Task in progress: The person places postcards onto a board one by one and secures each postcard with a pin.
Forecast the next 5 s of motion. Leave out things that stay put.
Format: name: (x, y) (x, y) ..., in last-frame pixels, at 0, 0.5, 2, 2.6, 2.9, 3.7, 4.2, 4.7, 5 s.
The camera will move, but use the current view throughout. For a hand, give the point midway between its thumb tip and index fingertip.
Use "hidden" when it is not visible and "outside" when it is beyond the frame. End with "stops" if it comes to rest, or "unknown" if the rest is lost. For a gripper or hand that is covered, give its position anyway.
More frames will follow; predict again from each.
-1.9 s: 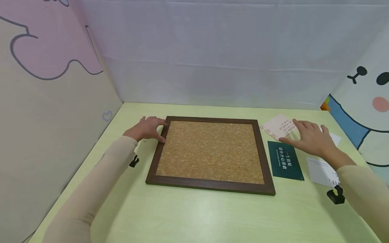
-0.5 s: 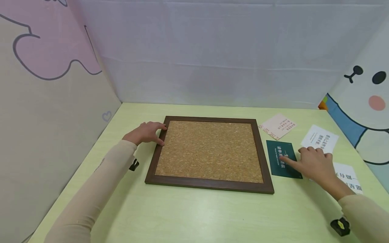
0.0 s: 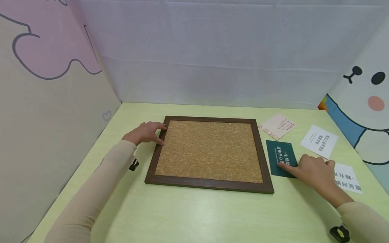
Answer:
dark green postcard with white text: (283, 159) (284, 159) (283, 158) (284, 157) (284, 158) (284, 156) (285, 154) (286, 153) (287, 152)
right hand: (289, 169) (289, 169) (293, 173) (296, 168) (297, 168) (305, 165) (308, 161) (311, 156) (313, 155)

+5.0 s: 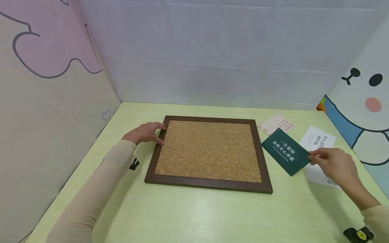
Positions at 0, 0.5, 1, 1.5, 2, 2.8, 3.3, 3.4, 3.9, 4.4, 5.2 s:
dark green postcard with white text: (286, 152) (290, 145) (288, 141) (283, 135) (277, 132) (270, 131) (266, 130) (265, 130) (261, 129) (256, 129) (250, 128)
right hand: (310, 156) (315, 148) (314, 141) (308, 133) (301, 129) (293, 127) (288, 126) (286, 126) (282, 124) (277, 123) (270, 122)

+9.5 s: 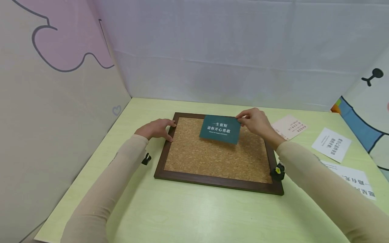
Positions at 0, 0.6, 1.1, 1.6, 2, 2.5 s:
dark green postcard with white text: (220, 129) (217, 129) (214, 128) (212, 128) (210, 128) (209, 128)
right hand: (236, 119) (233, 119) (229, 118) (226, 118) (225, 117) (223, 117)

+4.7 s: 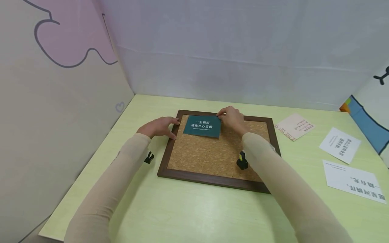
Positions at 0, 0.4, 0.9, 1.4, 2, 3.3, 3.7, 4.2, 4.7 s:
right hand: (217, 115) (215, 116) (214, 116) (210, 123) (208, 127) stops

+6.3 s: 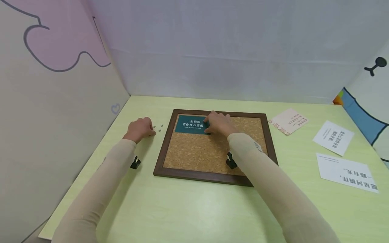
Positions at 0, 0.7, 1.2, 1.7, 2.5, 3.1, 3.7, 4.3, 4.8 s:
small metal thumbtack: hidden hidden (152, 134) (150, 133) (152, 124) (162, 119) (171, 117) (178, 116) (180, 116)
left hand: (151, 133) (150, 133) (149, 134) (148, 133) (149, 123) (160, 119) (169, 117) (175, 116) (178, 116)

